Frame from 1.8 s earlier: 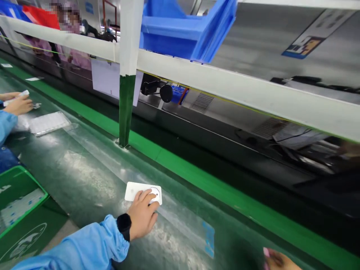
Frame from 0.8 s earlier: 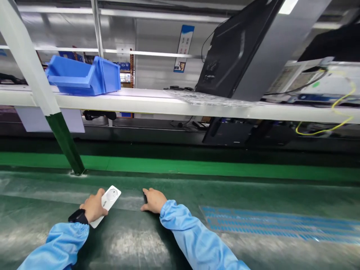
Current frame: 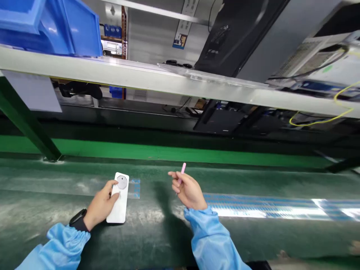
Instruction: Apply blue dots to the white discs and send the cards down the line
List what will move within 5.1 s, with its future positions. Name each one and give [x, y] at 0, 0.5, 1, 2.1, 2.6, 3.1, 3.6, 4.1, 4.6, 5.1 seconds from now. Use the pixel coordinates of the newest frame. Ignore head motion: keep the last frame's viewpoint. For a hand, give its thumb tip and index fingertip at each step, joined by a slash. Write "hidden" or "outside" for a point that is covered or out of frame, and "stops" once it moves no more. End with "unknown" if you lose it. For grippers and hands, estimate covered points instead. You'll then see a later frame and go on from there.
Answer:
white card with round disc: [118, 198] [118, 210] [121, 217] [121, 215] [118, 214] stops
pink tweezers: [182, 173] [147, 173] [149, 173] [147, 171] [138, 182] stops
blue dot sticker: hidden hidden hidden [137, 182] [123, 193] stops
left hand: [116, 193]/[117, 184] [113, 200]/[115, 190] [118, 206]/[121, 195] [117, 207]/[121, 192] [118, 205]/[122, 190] [115, 205]/[121, 190] stops
right hand: [176, 170]/[174, 174] [137, 174]/[141, 177] [139, 173]/[144, 178] [138, 170]/[143, 177] [128, 182]/[133, 189] stops

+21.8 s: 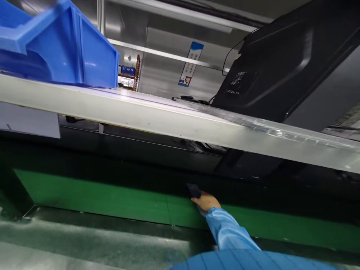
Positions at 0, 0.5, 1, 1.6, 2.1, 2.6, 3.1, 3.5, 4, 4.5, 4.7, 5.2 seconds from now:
pink tweezers: hidden hidden [101, 263] outside outside outside [157, 254] [155, 252] outside outside outside outside
stack of white cards with discs: [195, 192] [195, 213] [195, 254] outside outside outside outside outside outside outside outside outside

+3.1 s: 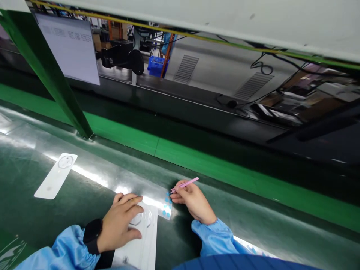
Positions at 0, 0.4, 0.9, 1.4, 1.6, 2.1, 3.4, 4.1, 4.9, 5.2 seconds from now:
pink tweezers: [185, 184] [183, 183] [177, 197] [153, 195] [153, 195] [155, 196] [155, 198] [155, 203] [161, 202] [161, 202]
blue dot sticker: hidden [169, 194] [158, 209] [137, 214] [137, 213] [139, 213] [138, 213] hidden hidden hidden
left hand: [139, 235]/[143, 214] [139, 234]/[144, 213] [131, 229]/[136, 202] [133, 227]/[138, 208] [135, 229]/[139, 208] [135, 228]/[139, 208] [134, 226]/[137, 214] [132, 227]/[138, 217] stops
right hand: [171, 186]/[175, 188] [169, 185]/[173, 187] [164, 197]/[168, 201] [139, 199]/[145, 203] [139, 200]/[145, 203] [141, 199]/[146, 203] [140, 200]/[145, 204] [141, 203]/[145, 206] [148, 201]/[149, 203] [147, 200]/[149, 203]

